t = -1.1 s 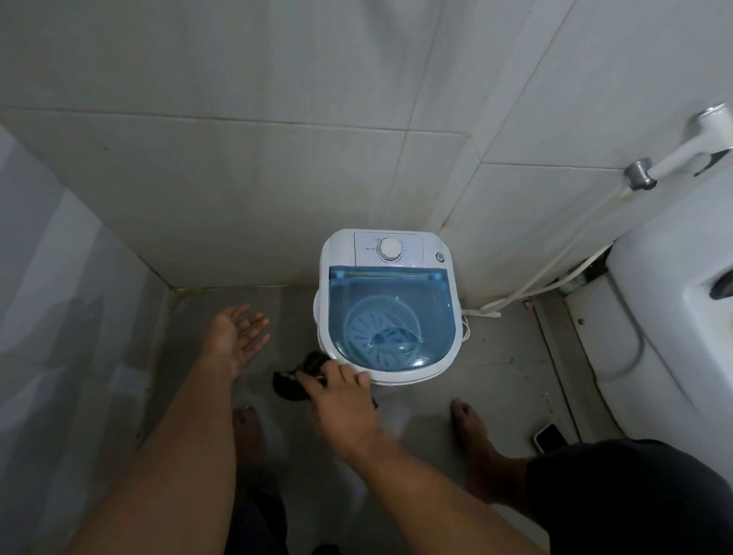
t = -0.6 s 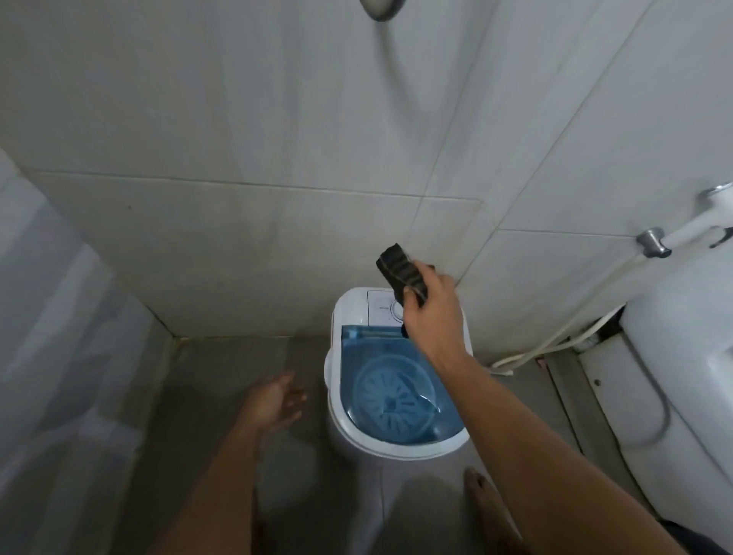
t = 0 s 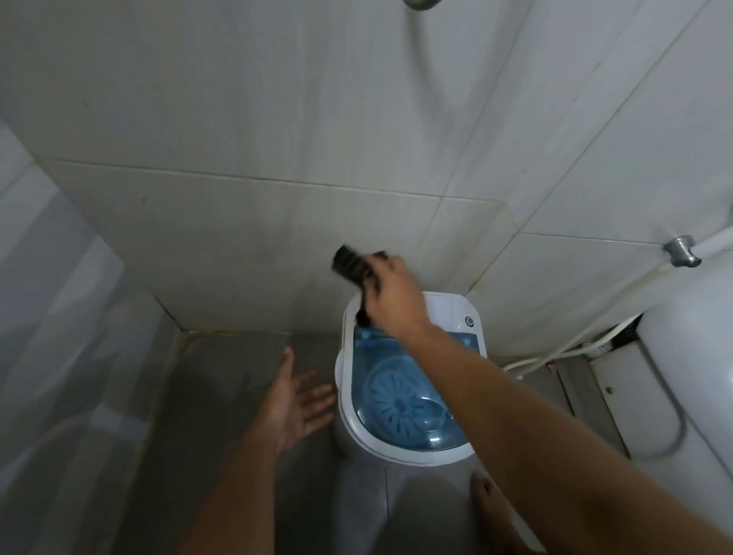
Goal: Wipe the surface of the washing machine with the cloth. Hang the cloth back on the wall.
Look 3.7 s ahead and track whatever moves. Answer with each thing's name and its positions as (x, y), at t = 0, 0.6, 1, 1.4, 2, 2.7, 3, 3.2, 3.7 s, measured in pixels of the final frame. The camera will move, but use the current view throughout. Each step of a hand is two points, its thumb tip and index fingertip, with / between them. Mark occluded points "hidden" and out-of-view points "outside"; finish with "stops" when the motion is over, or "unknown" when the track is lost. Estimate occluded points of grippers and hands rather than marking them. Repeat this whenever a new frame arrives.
dark plaid cloth: (356, 271) (331, 350) (367, 535) (544, 461) hidden hidden hidden hidden outside
left hand: (293, 349)/(324, 372) (276, 349)/(308, 371) (268, 366)/(296, 382) (560, 366)/(519, 385) unknown
right hand: (370, 283)/(367, 258) (356, 375)/(335, 348) (391, 540)/(364, 516) (562, 457)/(558, 432) unknown

